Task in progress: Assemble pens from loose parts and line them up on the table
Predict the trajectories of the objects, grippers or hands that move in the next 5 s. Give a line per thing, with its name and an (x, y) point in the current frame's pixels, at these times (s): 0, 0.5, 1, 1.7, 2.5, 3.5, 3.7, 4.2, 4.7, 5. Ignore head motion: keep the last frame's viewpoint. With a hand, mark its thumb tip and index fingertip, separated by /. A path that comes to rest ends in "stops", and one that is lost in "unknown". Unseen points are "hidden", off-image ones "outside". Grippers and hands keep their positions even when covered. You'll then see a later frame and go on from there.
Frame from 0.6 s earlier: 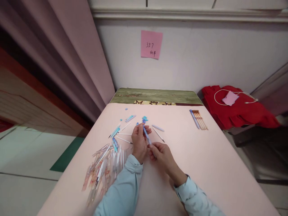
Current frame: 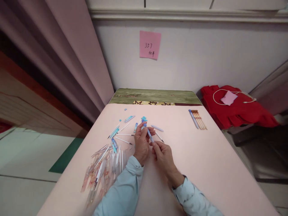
blue pen: (150, 135) (149, 134) (150, 136) (151, 137) (148, 140) (154, 139) (150, 136) (150, 133) (153, 136) (148, 134)
left hand: (147, 127)/(146, 123) (141, 125)/(146, 123) (146, 126)/(151, 129) (148, 126)/(152, 128) (143, 124)/(145, 124) (149, 127)/(151, 127) (145, 125)/(148, 125) (143, 124)/(150, 125) (151, 128)/(154, 129) (139, 123)/(143, 120)
right hand: (153, 142)/(150, 148) (152, 142)/(148, 146) (153, 141)/(149, 147) (153, 141)/(149, 147) (151, 142)/(146, 146) (157, 137)/(150, 142) (153, 141)/(151, 144) (151, 142)/(151, 144) (155, 140)/(152, 143) (151, 142)/(149, 146)

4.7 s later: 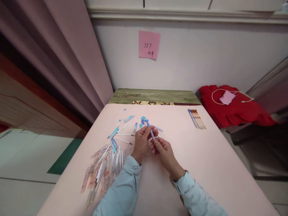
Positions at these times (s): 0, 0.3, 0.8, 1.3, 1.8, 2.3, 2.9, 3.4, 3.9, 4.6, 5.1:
blue pen: (153, 136) (148, 134) (148, 136) (148, 137) (186, 114) (190, 116) (189, 115) (191, 119) stops
left hand: (151, 128)/(154, 129) (139, 123)/(142, 120) (143, 125)/(144, 123) (141, 124)/(143, 122) (144, 124)/(150, 125) (146, 124)/(150, 126) (150, 126)/(154, 128) (165, 136)/(166, 140) (183, 182)/(183, 189) (102, 147)/(102, 148) (115, 140)/(112, 145)
right hand: (155, 140)/(151, 143) (151, 142)/(149, 146) (150, 144)/(146, 146) (150, 144)/(151, 146) (188, 120)/(187, 121) (192, 121)/(192, 121) (192, 119)/(192, 119) (177, 127)/(176, 130) (169, 130)/(168, 133) (160, 131)/(161, 131) (161, 131)/(161, 131)

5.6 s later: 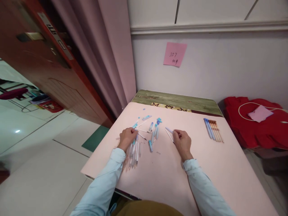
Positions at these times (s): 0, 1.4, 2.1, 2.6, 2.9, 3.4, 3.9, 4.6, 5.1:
blue patterned upper pen barrel: hidden (119, 139) (125, 140) (118, 139) (122, 134) (134, 131) (141, 134) (151, 142) (138, 140)
left hand: (136, 131)/(135, 135) (118, 138)/(116, 135) (124, 140)/(123, 138) (116, 140)/(115, 139) (120, 135)/(120, 133) (133, 132)/(133, 130) (141, 134)/(142, 133) (150, 141)/(150, 141) (136, 140)/(136, 139)
right hand: (175, 132)/(175, 132) (149, 143)/(148, 144) (157, 138)/(156, 140) (164, 146)/(162, 145) (166, 154)/(165, 155) (159, 139)/(158, 140) (157, 138)/(157, 140) (155, 144)/(153, 142) (168, 140)/(165, 141)

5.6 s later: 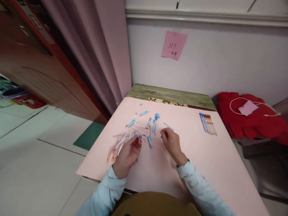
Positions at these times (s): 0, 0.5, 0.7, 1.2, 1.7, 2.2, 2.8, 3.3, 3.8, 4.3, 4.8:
blue patterned upper pen barrel: (139, 137) (153, 134) (153, 133) (154, 137) (145, 130) (138, 131) (149, 138) (153, 138) (161, 139) stops
left hand: (137, 136)/(136, 135) (153, 134)/(152, 133) (153, 133)/(152, 132) (155, 137)/(154, 137) (143, 130)/(143, 130) (136, 130)/(137, 130) (147, 136)/(148, 137) (152, 136)/(152, 138) (161, 150)/(161, 150) (163, 154)/(162, 152) (159, 150)/(157, 147)
right hand: (162, 133)/(160, 134) (160, 138)/(159, 139) (162, 138)/(161, 139) (158, 139)/(159, 140) (177, 133)/(175, 134) (171, 129)/(172, 131) (170, 135)/(170, 137) (160, 141)/(161, 138) (166, 142)/(166, 141) (170, 135)/(168, 134) (175, 131)/(174, 132)

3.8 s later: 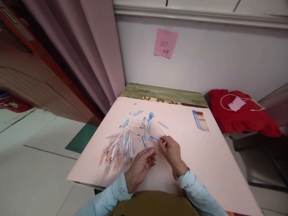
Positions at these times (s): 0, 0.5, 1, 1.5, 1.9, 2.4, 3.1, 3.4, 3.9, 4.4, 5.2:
pale blue lower pen barrel: (163, 125) (163, 125) (167, 126) (169, 133) (167, 133) (156, 145) (151, 142) (151, 142) (151, 142) (152, 143) (159, 136)
white ink refill: (164, 133) (164, 133) (164, 133) (164, 133) (167, 133) (155, 143) (135, 133) (135, 133) (136, 133) (136, 134) (157, 132)
left hand: (155, 150)/(154, 150) (157, 153)/(156, 152) (153, 150)/(151, 147) (156, 151)/(155, 150) (157, 151)/(156, 151) (153, 143)/(152, 142) (135, 131)/(135, 132) (134, 131)/(134, 132) (137, 132)/(137, 133) (140, 134)/(139, 135) (131, 130)/(133, 129)
right hand: (160, 141)/(160, 140) (163, 134)/(163, 133) (168, 129)/(168, 131) (173, 136)/(171, 136) (168, 137)/(170, 137) (158, 149)/(158, 149) (154, 145)/(152, 145) (154, 145)/(151, 145) (154, 146)/(154, 142) (154, 146)/(156, 144) (160, 141)/(159, 140)

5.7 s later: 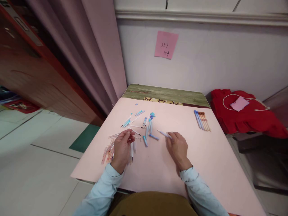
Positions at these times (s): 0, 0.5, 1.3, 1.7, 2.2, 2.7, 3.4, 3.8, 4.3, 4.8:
blue patterned upper pen barrel: (153, 137) (155, 137) (139, 129) (141, 128) (128, 126) (121, 129) (130, 132) (147, 137) (147, 138) (134, 131)
pale blue lower pen barrel: (167, 136) (164, 135) (166, 135) (156, 137) (162, 135) (163, 137) (165, 141) (164, 139) (163, 137) (163, 136)
white ink refill: (162, 133) (160, 132) (162, 131) (149, 132) (157, 132) (155, 132) hidden hidden hidden (158, 133)
left hand: (131, 131)/(132, 131) (153, 142)/(152, 142) (139, 129)/(139, 129) (139, 128)/(140, 128) (126, 127)/(128, 125) (118, 129)/(119, 128) (128, 132)/(129, 131) (145, 136)/(146, 136) (146, 137)/(146, 137) (132, 131)/(133, 130)
right hand: (169, 137)/(167, 135) (160, 141)/(160, 140) (169, 138)/(169, 138) (162, 141)/(161, 140) (166, 138)/(165, 137) (150, 140)/(148, 140) (144, 133)/(143, 134) (152, 139)/(151, 139) (151, 141)/(150, 140) (166, 137)/(167, 135)

